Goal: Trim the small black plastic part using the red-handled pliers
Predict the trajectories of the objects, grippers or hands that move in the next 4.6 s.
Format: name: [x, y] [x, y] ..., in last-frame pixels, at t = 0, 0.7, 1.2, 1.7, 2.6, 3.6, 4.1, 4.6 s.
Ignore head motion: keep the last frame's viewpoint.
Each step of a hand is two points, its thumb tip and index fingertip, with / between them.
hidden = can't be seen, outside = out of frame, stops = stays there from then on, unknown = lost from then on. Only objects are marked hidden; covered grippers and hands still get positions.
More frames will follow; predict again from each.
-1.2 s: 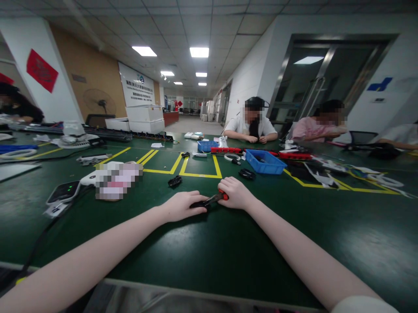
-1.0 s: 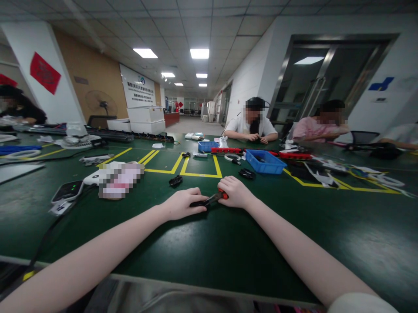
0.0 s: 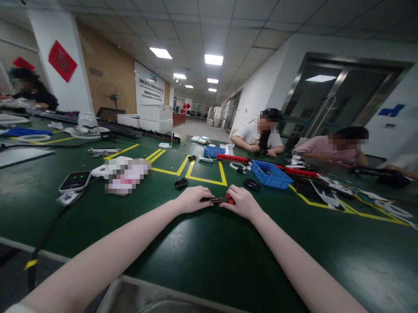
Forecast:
red-handled pliers: [225, 200] [226, 198] [225, 201] [224, 202] [224, 201] [228, 194] stops
left hand: [214, 204]/[216, 201] [213, 209]/[213, 205] [211, 210]/[211, 208] [212, 210]/[216, 204] [212, 204]/[211, 205] [209, 203]/[208, 197] stops
right hand: [219, 203]/[227, 198] [226, 194]/[230, 198] [226, 195]/[230, 201] [225, 197]/[230, 202] [223, 200]/[227, 198] [227, 201]/[233, 194] [231, 196]/[233, 189] [238, 197]/[232, 187]

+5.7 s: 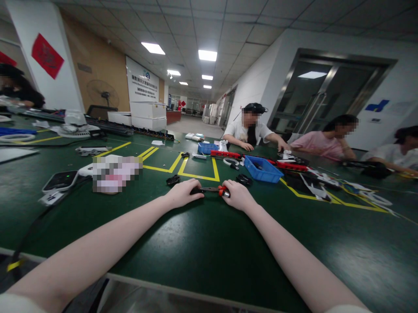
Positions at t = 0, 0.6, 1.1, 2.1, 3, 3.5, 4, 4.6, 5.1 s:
left hand: [203, 195]/[200, 191] [204, 195]/[203, 181] [205, 195]/[193, 194] [204, 196]/[195, 194] [203, 198]/[195, 193] [204, 198]/[195, 193] [203, 196]/[196, 193] stops

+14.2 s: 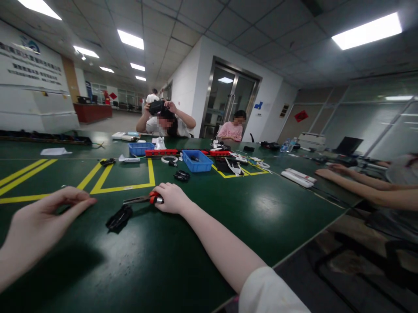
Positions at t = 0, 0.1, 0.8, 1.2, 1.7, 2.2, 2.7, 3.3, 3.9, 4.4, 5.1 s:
right hand: [155, 203]/[153, 193] [155, 203]/[153, 193] [157, 202]/[154, 193] [157, 201]/[153, 192] [146, 207]/[155, 193] [147, 202]/[156, 193] [146, 204]/[154, 195] [148, 199]/[154, 192] [147, 202]/[152, 194] [146, 203]/[152, 195] [149, 197]/[153, 190]

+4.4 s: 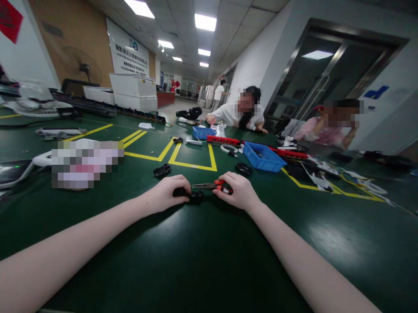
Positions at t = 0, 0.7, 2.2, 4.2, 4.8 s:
left hand: [188, 198]/[190, 195] [192, 199]/[199, 183] unknown
right hand: [214, 190]/[218, 184] [216, 184]/[219, 179] [217, 192]/[219, 178] [222, 191]/[223, 177] unknown

